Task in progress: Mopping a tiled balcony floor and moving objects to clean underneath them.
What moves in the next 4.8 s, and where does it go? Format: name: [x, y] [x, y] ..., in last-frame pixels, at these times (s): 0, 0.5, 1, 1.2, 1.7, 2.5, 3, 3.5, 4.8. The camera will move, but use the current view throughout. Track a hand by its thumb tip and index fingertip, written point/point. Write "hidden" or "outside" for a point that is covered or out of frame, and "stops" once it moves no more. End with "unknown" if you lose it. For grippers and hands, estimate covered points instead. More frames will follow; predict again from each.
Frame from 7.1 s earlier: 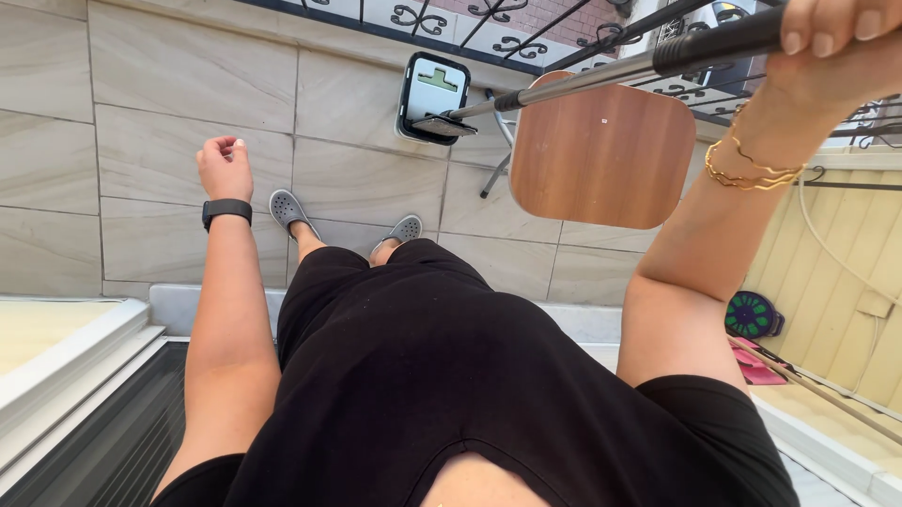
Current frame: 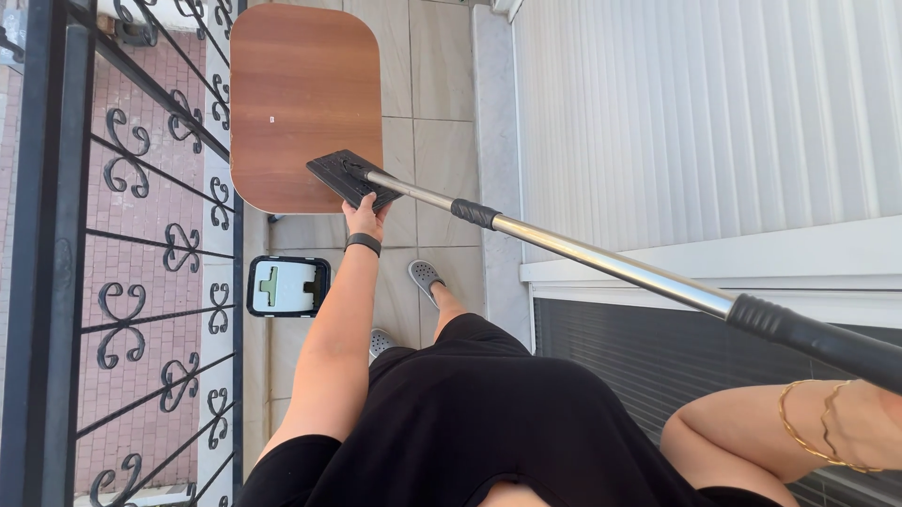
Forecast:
flat mop with metal pole and black head: [475, 213] [480, 227] [462, 204] [418, 149] [416, 91] [371, 142] [342, 81] [415, 103] [363, 130]
left hand: [373, 195]/[355, 189] [380, 214]/[363, 210] [357, 243]/[332, 247] [341, 236]/[330, 227] [386, 141]/[367, 107] [334, 157]/[295, 125] [297, 69]/[279, 50] [373, 95]/[363, 74] [321, 135]/[314, 118]

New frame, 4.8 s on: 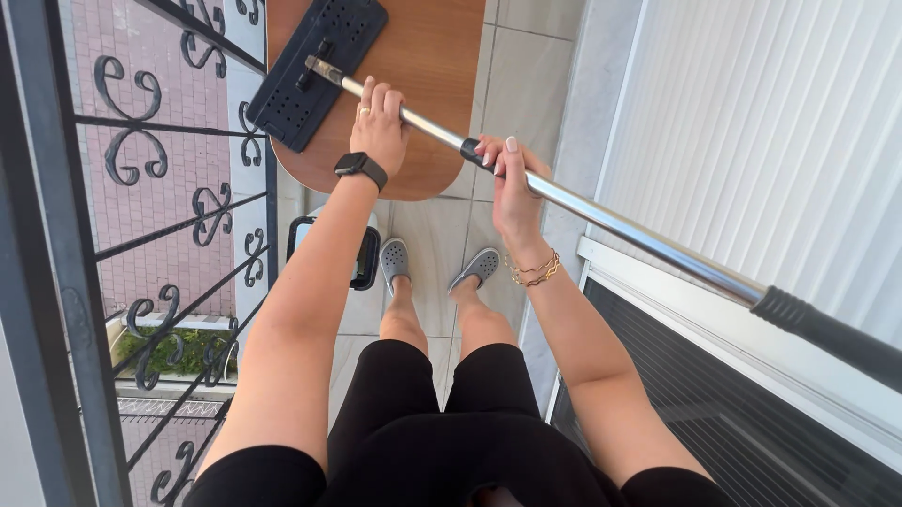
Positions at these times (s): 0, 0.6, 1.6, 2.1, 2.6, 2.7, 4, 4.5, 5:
flat mop with metal pole and black head: [476, 152] [616, 243] [864, 265] [816, 318] [790, 176] [789, 172] outside outside outside
left hand: [407, 122]/[401, 100] [539, 221]/[533, 203] [883, 287]/[852, 269] [718, 268]/[723, 261] [721, 251]/[736, 243] [704, 265]/[716, 258] [714, 76]/[713, 61] [719, 29]/[720, 27] [704, 40]/[705, 38]
right hand: [517, 138]/[510, 170] [673, 249]/[666, 280] [813, 337]/[876, 274] outside outside outside [797, 128]/[807, 119] [831, 62]/[838, 57] [819, 83]/[817, 86]

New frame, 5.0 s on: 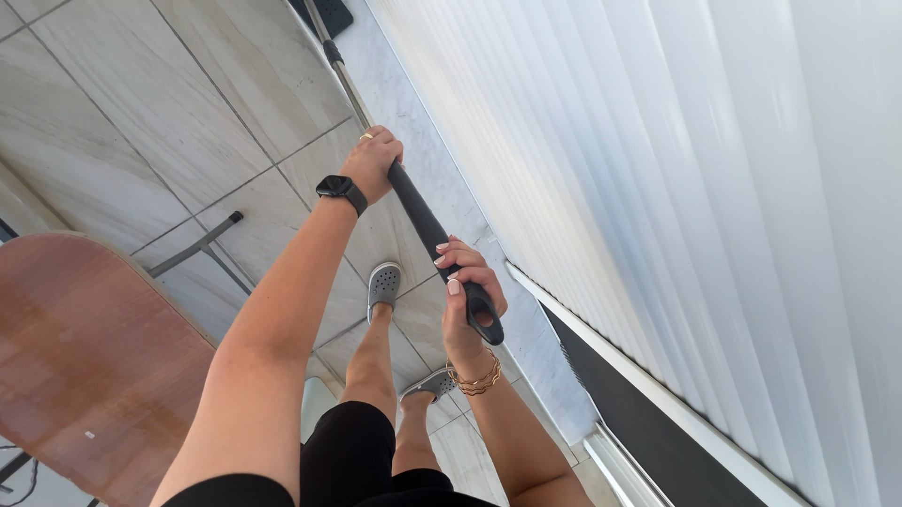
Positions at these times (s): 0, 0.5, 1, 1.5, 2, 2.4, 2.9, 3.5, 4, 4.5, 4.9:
flat mop with metal pole and black head: [341, 70] [325, 48] [451, 211] [540, 362] [569, 414] [562, 395] [460, 264] [531, 400] outside outside outside
left hand: [397, 162]/[394, 163] [372, 136]/[378, 100] [466, 263]/[472, 253] [549, 394]/[553, 382] [574, 464]/[577, 446] [586, 480]/[587, 460] [469, 314]/[468, 306] [504, 411]/[508, 407] outside outside outside
right hand: [454, 278]/[457, 278] [420, 232]/[423, 234] [555, 426]/[557, 426] outside outside outside [555, 478]/[555, 477] outside outside outside outside

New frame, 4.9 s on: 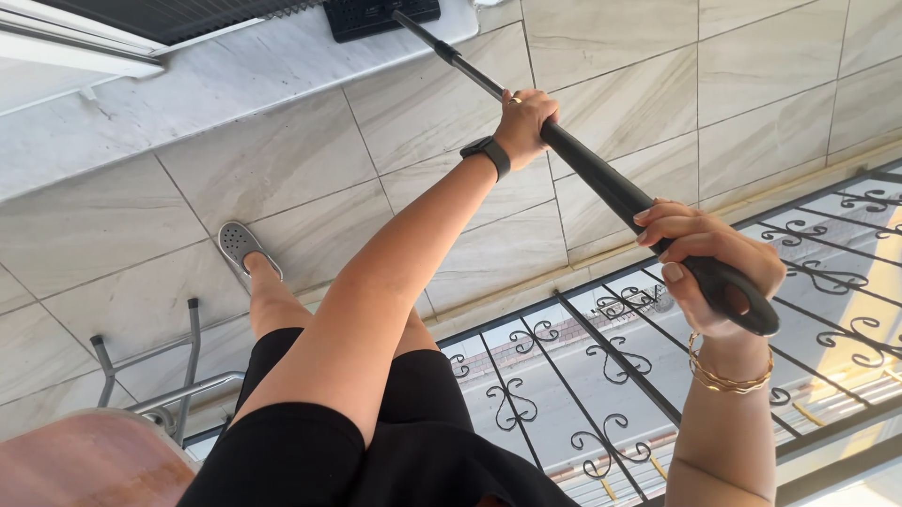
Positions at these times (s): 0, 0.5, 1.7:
flat mop with metal pole and black head: [454, 58] [473, 62] outside
left hand: [556, 138]/[549, 127] [572, 155]/[564, 149] [97, 266]/[87, 269]
right hand: [663, 257]/[669, 258] [690, 278]/[688, 272] outside

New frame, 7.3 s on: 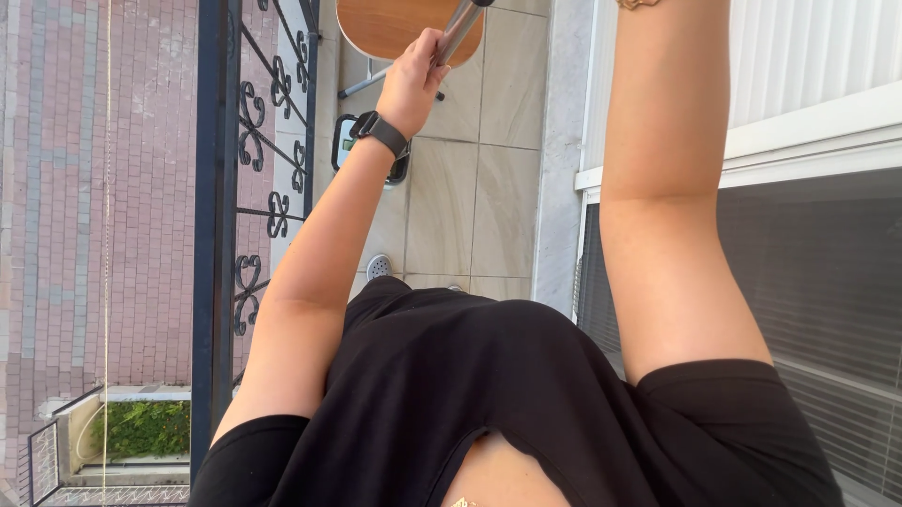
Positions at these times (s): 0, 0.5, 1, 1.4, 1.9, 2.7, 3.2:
flat mop with metal pole and black head: [454, 35] [401, 79] [397, 145] stops
small wooden folding table: [402, 20] [402, 20] [402, 20] [402, 20] outside outside outside
left hand: [445, 66]/[440, 47] [406, 117]/[392, 98] [440, 154]/[429, 151] [441, 79]/[433, 86] [396, 45]/[395, 71] [382, 36]/[382, 62] [390, 50]/[390, 66]

